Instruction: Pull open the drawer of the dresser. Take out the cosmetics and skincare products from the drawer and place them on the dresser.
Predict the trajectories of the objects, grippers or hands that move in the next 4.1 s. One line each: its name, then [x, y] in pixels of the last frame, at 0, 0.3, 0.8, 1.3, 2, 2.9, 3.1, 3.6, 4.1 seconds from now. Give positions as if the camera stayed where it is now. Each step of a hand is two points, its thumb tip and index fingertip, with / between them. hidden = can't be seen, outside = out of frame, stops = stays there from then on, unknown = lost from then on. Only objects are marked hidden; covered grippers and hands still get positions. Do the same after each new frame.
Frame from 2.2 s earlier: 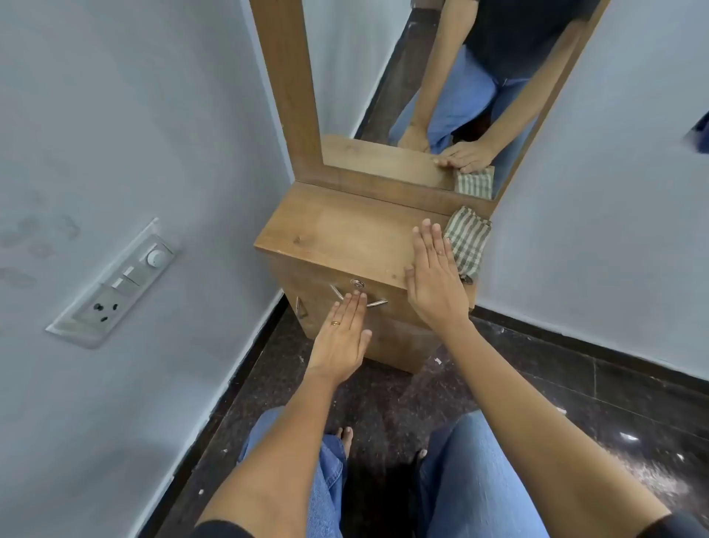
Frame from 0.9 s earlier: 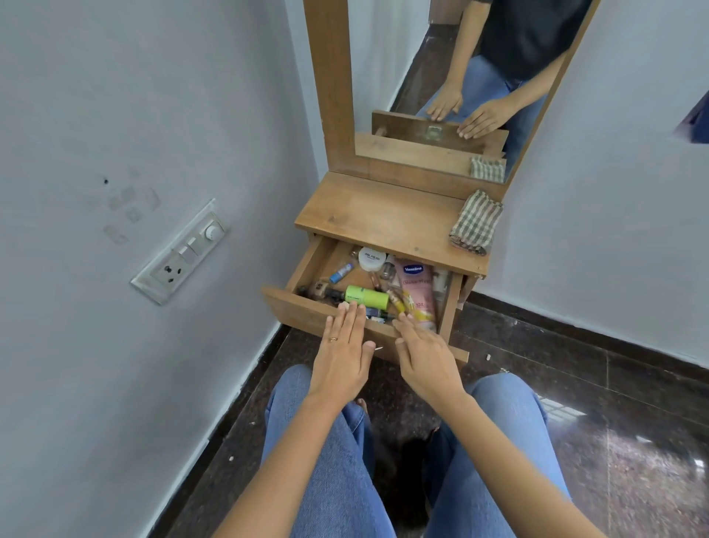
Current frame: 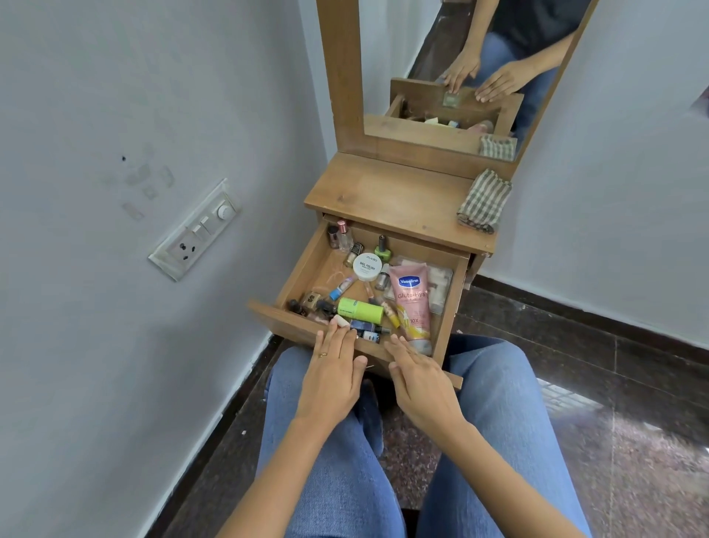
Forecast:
beige bottle with black cap: [316, 302] [316, 302] [317, 301] [318, 300] [320, 268] [348, 156] [342, 157] [344, 140] [345, 140]
slim peach makeup tube: [370, 291] [370, 291] [370, 291] [369, 290] [358, 277] [387, 184] [379, 153] [358, 147] [356, 144]
left hand: [361, 352]/[354, 329] [358, 345]/[354, 327] [328, 295]/[328, 285] [312, 292]/[328, 289] [330, 272]/[325, 264] [356, 160]/[349, 153] [350, 161]/[343, 155] [348, 146]/[339, 144] [348, 146]/[337, 146]
right hand: [393, 360]/[384, 337] [396, 343]/[385, 331] [385, 307]/[377, 296] [381, 292]/[379, 294] [364, 280]/[370, 279] [387, 179]/[395, 186] [377, 167]/[376, 158] [358, 157]/[359, 157] [358, 155]/[362, 153]

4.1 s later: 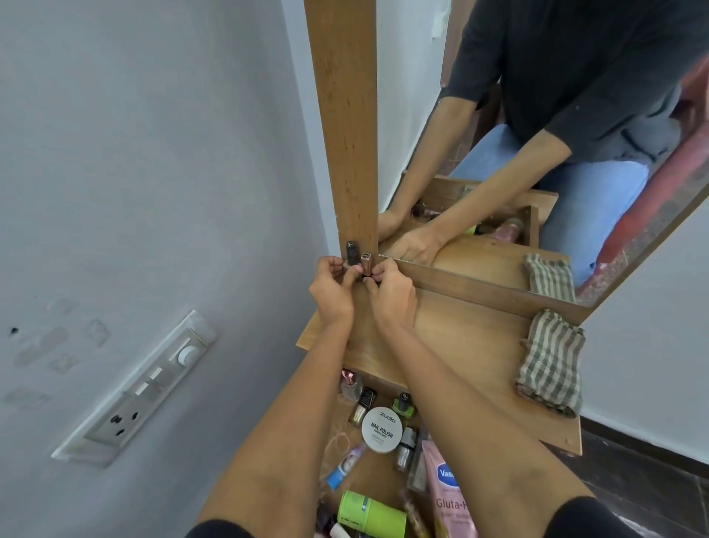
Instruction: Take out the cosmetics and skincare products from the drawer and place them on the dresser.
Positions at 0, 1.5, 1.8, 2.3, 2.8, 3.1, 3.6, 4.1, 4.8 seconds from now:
mauve nail polish with black cap: hidden [331, 387] [333, 384] [336, 379] [319, 375] [335, 313] [355, 281] [359, 270] [362, 268]
clear bottle with pink cap: [350, 385] [346, 397] [344, 393] [366, 407] [387, 383] [395, 316] [387, 277] [379, 263] [379, 262]
left hand: [356, 266]/[343, 264] [329, 385]/[332, 381] [329, 384]/[335, 382] [331, 394]/[332, 375] [333, 386]/[315, 377] [344, 321]/[334, 310] [359, 294]/[352, 276] [357, 286]/[352, 274] [353, 303]/[345, 295]
right hand: [370, 278]/[375, 275] [347, 415]/[354, 394] [345, 407]/[350, 382] [365, 421]/[366, 406] [385, 399]/[385, 388] [397, 332]/[399, 330] [389, 302]/[393, 287] [383, 287]/[394, 279] [388, 312]/[394, 306]

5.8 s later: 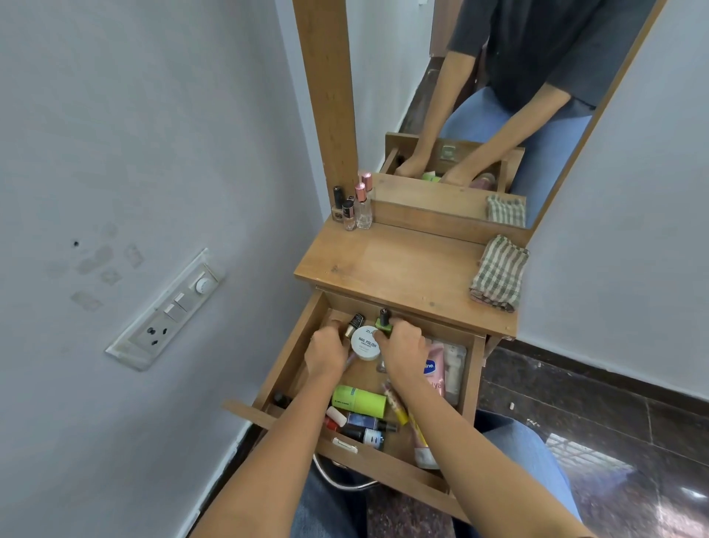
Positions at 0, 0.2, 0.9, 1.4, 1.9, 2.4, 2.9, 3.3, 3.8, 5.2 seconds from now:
glitter nail polish with dark cap: [353, 325] [353, 326] [339, 320] [345, 248] [355, 233] [362, 219] stops
green nail polish: [383, 322] [383, 323] [372, 327] [385, 244] [385, 231] [381, 217] stops
blue and pink lip balm: [338, 372] [338, 372] [338, 372] [338, 372] [338, 372] [338, 372] [338, 372] [338, 372] [338, 372] [341, 347]
silver nail polish: [385, 356] [385, 356] [385, 356] [385, 356] [385, 356] [385, 356] [385, 356] [385, 356] [385, 356] [381, 330]
left hand: [345, 342]/[340, 330] [346, 336]/[343, 329] [341, 337]/[345, 327] [356, 255]/[345, 247] [365, 238]/[353, 233] [370, 228]/[356, 224] [368, 225]/[354, 223] [366, 231]/[350, 228] [344, 291]/[330, 287] [341, 346]/[337, 347]
right hand: [378, 330]/[390, 327] [385, 339]/[394, 330] [376, 337]/[375, 321] [390, 251]/[389, 241] [390, 243]/[388, 229] [385, 230]/[387, 218] [387, 227]/[391, 218] [388, 238]/[391, 230] [387, 296]/[382, 289] [372, 340]/[378, 326]

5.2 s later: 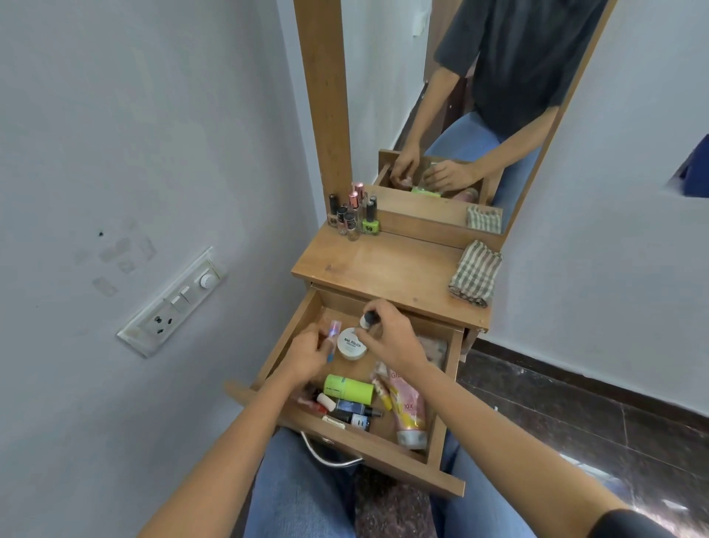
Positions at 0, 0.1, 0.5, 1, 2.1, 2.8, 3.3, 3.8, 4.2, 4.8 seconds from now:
blue and pink lip balm: [332, 338] [334, 321] [331, 247] [339, 231] stops
silver nail polish: [369, 321] [372, 295] [377, 249] [370, 233] [364, 224] stops
dark nail polish with white cap: [321, 398] [321, 398] [321, 398] [321, 398] [321, 398] [321, 398] [321, 398] [322, 401] [320, 395] [327, 264]
lime green cylindrical stick: [348, 389] [348, 389] [348, 389] [348, 389] [348, 389] [348, 389] [348, 390] [362, 374] [358, 375] [375, 252]
left hand: [332, 336]/[329, 337] [335, 320]/[334, 321] [331, 247]/[330, 240] [340, 237]/[335, 228] [341, 237]/[336, 227] [321, 267]/[314, 258] [332, 369]/[333, 358] [309, 401]/[320, 383] [311, 393]/[319, 386] [336, 275]/[332, 267]
right hand: [360, 329]/[366, 316] [363, 303]/[368, 291] [373, 261]/[374, 249] [367, 247]/[370, 235] [366, 237]/[369, 230] [367, 270]/[368, 264] [357, 385]/[358, 372] [358, 381]/[361, 359] [357, 389]/[354, 363] [370, 263]/[373, 228]

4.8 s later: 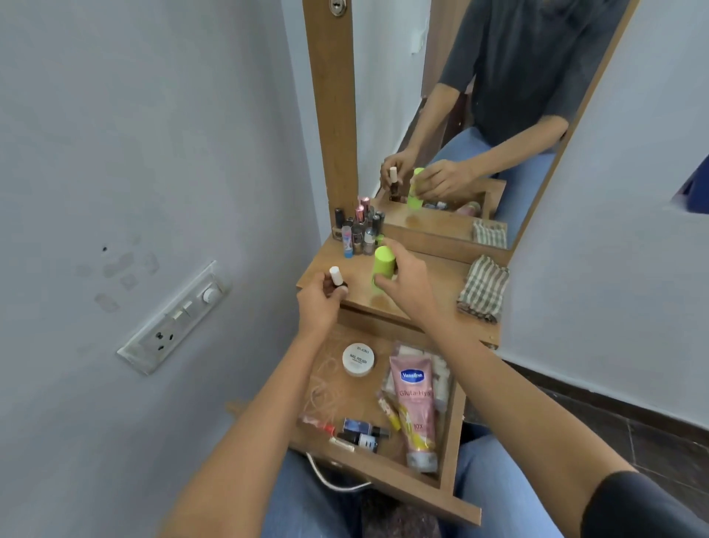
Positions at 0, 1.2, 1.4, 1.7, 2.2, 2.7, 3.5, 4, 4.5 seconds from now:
dark nail polish with white cap: [335, 280] [334, 243] [335, 241] [338, 237] stops
lime green cylindrical stick: [383, 267] [361, 246] stops
red and pink lip balm: [320, 425] [320, 425] [320, 425] [320, 425] [320, 425] [320, 425] [320, 423] [324, 398] [322, 276]
blue nail polish: [362, 427] [362, 427] [362, 427] [362, 427] [362, 427] [362, 427] [359, 428] [366, 383] [361, 274]
left hand: [343, 290]/[339, 282] [335, 257]/[330, 246] [333, 254]/[330, 246] [334, 249]/[332, 242] [327, 258]/[325, 252] [331, 346]/[332, 341] [320, 420]/[320, 407] [328, 403]/[321, 389] [323, 286]/[318, 269]
right hand: [378, 278]/[381, 243] [355, 264]/[368, 255] [356, 264]/[369, 255] [357, 265]/[369, 256] [368, 271]/[375, 260] [362, 379]/[353, 374] [369, 432]/[364, 417] [368, 391]/[363, 381] [362, 285]/[363, 273]

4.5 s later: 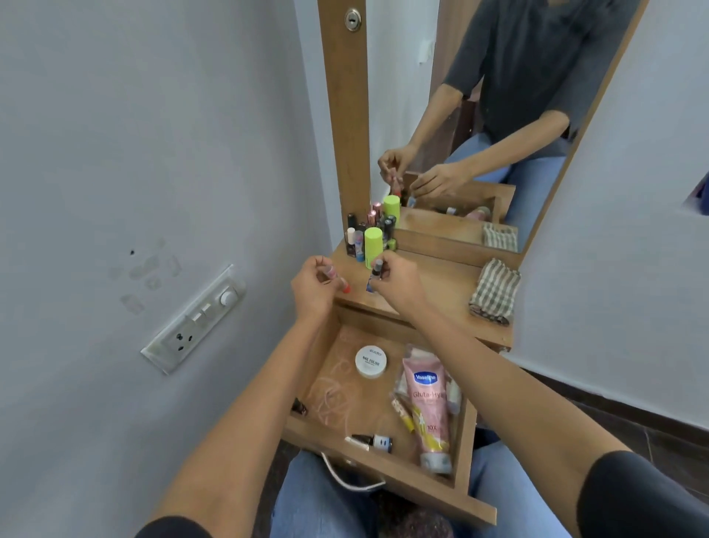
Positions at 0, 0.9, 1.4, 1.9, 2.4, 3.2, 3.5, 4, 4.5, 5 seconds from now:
red and pink lip balm: [337, 278] [342, 253] [344, 249] stops
blue nail polish: [374, 276] [357, 258] [353, 255] stops
small dark brown nail polish: [299, 407] [299, 407] [299, 407] [299, 407] [299, 407] [296, 407] [308, 407] [333, 305] [348, 266] [354, 264]
black bottle with white label: [376, 441] [376, 441] [376, 441] [376, 441] [376, 441] [371, 439] [373, 437] [375, 297] [376, 272] [366, 267]
left hand: [337, 288]/[332, 271] [340, 265]/[342, 255] [342, 259]/[342, 247] [343, 261]/[342, 252] [326, 280]/[329, 278] [297, 398]/[299, 392] [300, 385]/[305, 382] [318, 295]/[326, 287] [343, 268]/[351, 257] [353, 275]/[348, 255]
right hand: [375, 287]/[376, 275] [358, 271]/[361, 266] [356, 264]/[360, 270] [358, 263]/[361, 270] [361, 282]/[364, 290] [383, 440]/[380, 432] [381, 445]/[390, 439] [377, 302]/[374, 303] [376, 280]/[377, 269] [370, 278]/[372, 269]

